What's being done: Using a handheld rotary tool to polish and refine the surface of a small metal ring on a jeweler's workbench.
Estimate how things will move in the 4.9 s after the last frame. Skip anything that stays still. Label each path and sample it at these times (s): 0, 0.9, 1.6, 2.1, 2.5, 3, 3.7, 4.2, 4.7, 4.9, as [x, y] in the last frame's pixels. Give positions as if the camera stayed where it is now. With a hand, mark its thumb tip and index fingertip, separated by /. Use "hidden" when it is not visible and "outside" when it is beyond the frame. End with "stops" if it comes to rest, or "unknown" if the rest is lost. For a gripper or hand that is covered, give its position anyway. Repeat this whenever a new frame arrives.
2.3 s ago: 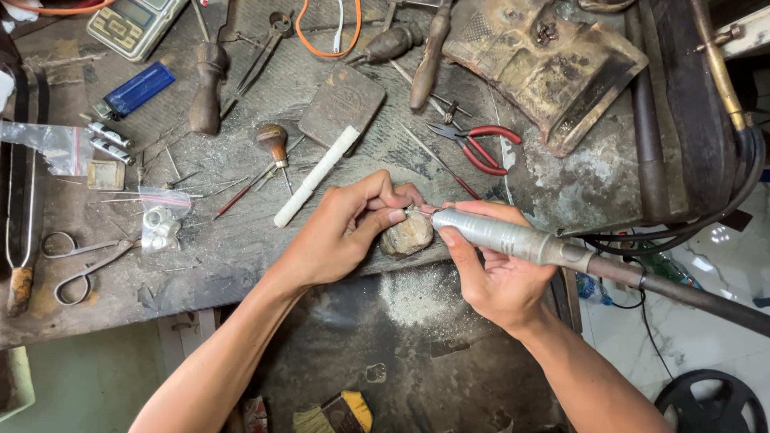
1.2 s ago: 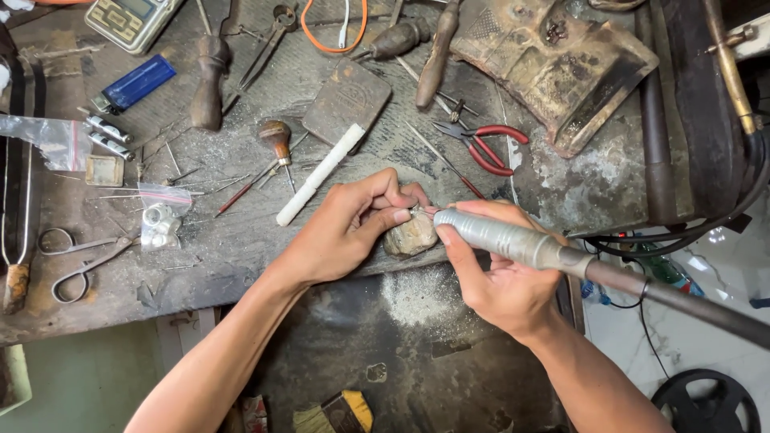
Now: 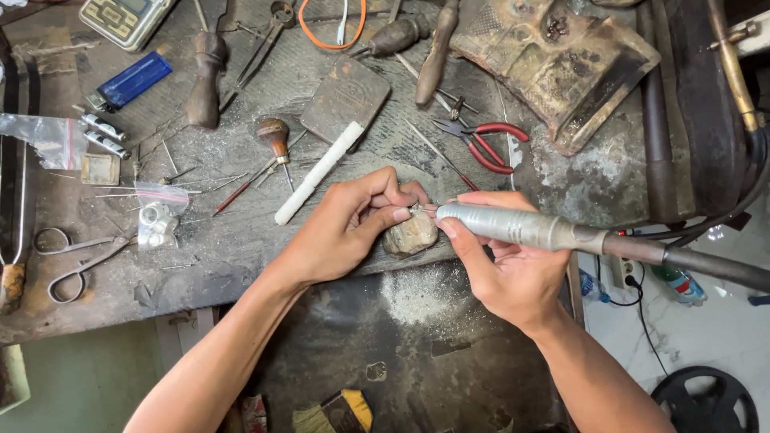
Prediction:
silver rotary tool handpiece: [517, 229] [517, 233] [518, 236] [520, 235] [518, 229] [515, 234] [523, 245] stops
small silver ring: [414, 209] [415, 211] [414, 210] [415, 209] [412, 210] [413, 210] [411, 206] [408, 200] [405, 194] [403, 191]
left hand: [410, 213]/[405, 216] [410, 211]/[407, 216] [409, 211]/[406, 213] [408, 211]/[405, 214] [409, 211]/[406, 218] [408, 211]/[407, 213] [402, 208]/[410, 201] [403, 207]/[417, 183] [402, 198]/[414, 179] [398, 192]/[410, 176]

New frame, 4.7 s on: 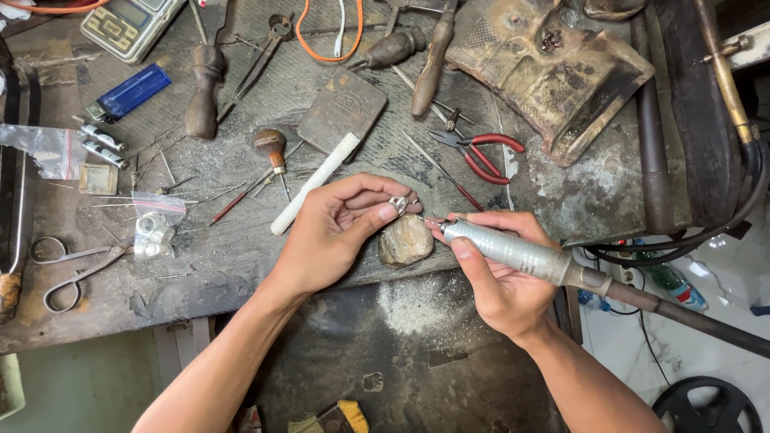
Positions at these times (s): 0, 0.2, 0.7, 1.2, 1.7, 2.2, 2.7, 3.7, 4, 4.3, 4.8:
silver rotary tool handpiece: [520, 255] [521, 254] [522, 255] [524, 242] [525, 243] [523, 243] [519, 240] [513, 232] [513, 239] [537, 242] [534, 242]
small silver ring: [399, 204] [398, 202] [397, 201] [401, 203] [411, 216] [412, 220] [414, 222] [413, 221] [415, 220] [409, 217] [407, 211]
left hand: [397, 209]/[409, 190] [393, 203]/[405, 187] [388, 195]/[399, 184] [390, 199]/[401, 183] [400, 217]/[417, 205] [404, 223]/[409, 221] [407, 224]/[405, 231] [406, 224]/[404, 229] [405, 222]/[403, 227] [404, 220]/[404, 222] [399, 218]/[406, 197]
right hand: [452, 242]/[466, 221] [448, 243]/[465, 219] [454, 243]/[468, 219] [464, 236]/[469, 211] [455, 235]/[466, 214] [455, 234]/[469, 217] [449, 236]/[464, 220] [445, 230]/[456, 216] [446, 237]/[457, 218] [460, 232]/[470, 208] [466, 230]/[475, 202]

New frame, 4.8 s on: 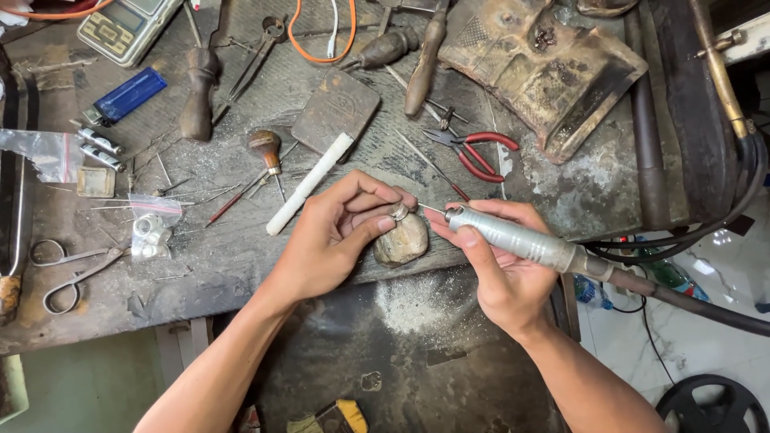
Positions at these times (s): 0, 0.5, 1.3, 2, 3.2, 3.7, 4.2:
silver rotary tool handpiece: [525, 243] [521, 240] [521, 236] [522, 234] [518, 230] [539, 225] [519, 229]
small silver ring: [399, 213] [396, 209] [389, 202] [385, 194] [387, 196] [395, 205] [401, 213]
left hand: [392, 220]/[398, 199] [390, 218]/[395, 195] [387, 208]/[397, 185] [376, 191]/[390, 175] [380, 194]/[390, 183] [389, 210]/[395, 187] [392, 215]/[403, 198]
right hand: [457, 232]/[466, 203] [457, 230]/[466, 200] [460, 225]/[467, 196] [459, 225]/[467, 194] [460, 226]/[466, 195] [495, 219]/[491, 191] [467, 228]/[482, 209]

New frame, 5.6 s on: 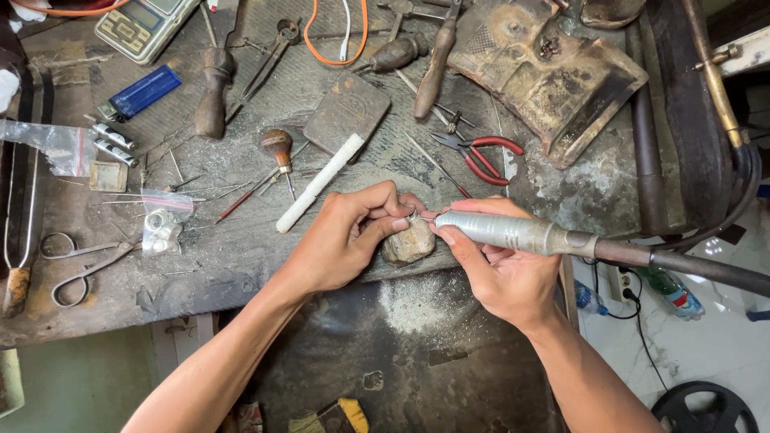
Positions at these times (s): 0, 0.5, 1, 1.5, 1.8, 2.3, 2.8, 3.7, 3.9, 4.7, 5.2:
silver rotary tool handpiece: [514, 233] [512, 233] [510, 231] [516, 234] [514, 232] [515, 228] [532, 224] [521, 240] stops
small silver ring: [413, 218] [412, 216] [412, 217] [411, 217] [410, 216] [411, 218] [411, 215] [403, 203] [401, 202] stops
left hand: [409, 218]/[402, 227] [407, 215]/[401, 226] [407, 220]/[403, 225] [406, 217]/[401, 222] [408, 218]/[404, 223] [407, 220]/[403, 225] [407, 220]/[406, 221] [396, 200]/[406, 187] [392, 194]/[404, 184] [395, 189]/[401, 185] [394, 182]/[399, 187]

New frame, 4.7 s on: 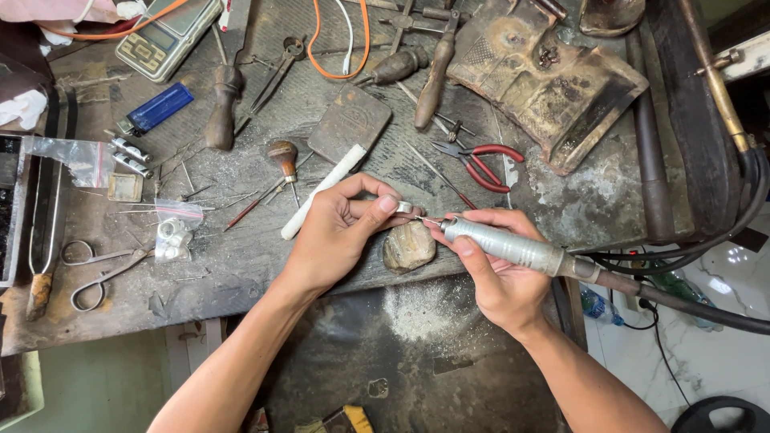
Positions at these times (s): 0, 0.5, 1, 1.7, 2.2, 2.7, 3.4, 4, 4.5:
silver rotary tool handpiece: [519, 249] [517, 250] [518, 250] [534, 231] [534, 226] [532, 226] [523, 238] [524, 241] [522, 244]
small silver ring: [403, 207] [402, 206] [403, 207] [409, 215] [409, 216] [411, 216] stops
left hand: [396, 198]/[403, 194] [395, 192]/[401, 196] [396, 200]/[403, 194] [405, 222]/[411, 194] [404, 226]/[407, 196] [405, 226]/[410, 197] [404, 225]/[411, 221] [409, 227]/[405, 223] [409, 225]/[414, 216]
right hand: [455, 243]/[464, 218] [453, 243]/[462, 218] [453, 243]/[462, 218] [485, 225]/[508, 198] [488, 222]/[511, 203] [488, 224]/[506, 206] [466, 234]/[485, 217] [463, 237]/[488, 220] [458, 241]/[484, 221]

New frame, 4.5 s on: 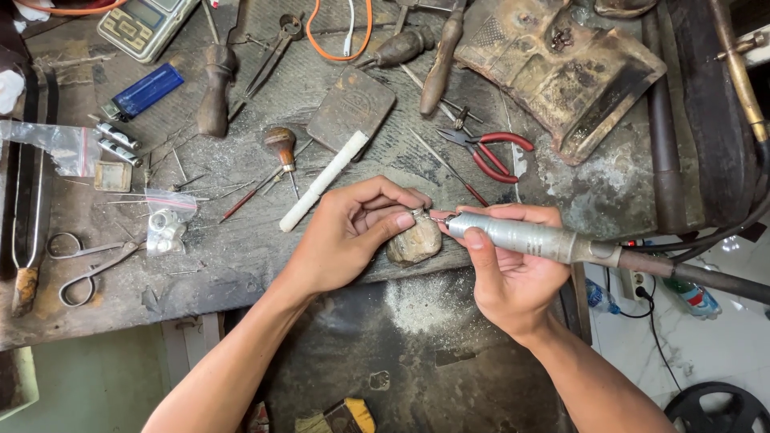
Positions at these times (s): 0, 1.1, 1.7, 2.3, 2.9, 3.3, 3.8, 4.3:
left hand: [412, 218]/[417, 209] [410, 216]/[400, 225] [409, 212]/[393, 222] stops
right hand: [464, 236]/[491, 215] [469, 234]/[496, 216] [455, 232]/[475, 211] [460, 230]/[479, 208] [459, 231]/[479, 209] [460, 229]/[480, 209] [460, 229]/[481, 209] [451, 232]/[472, 212]

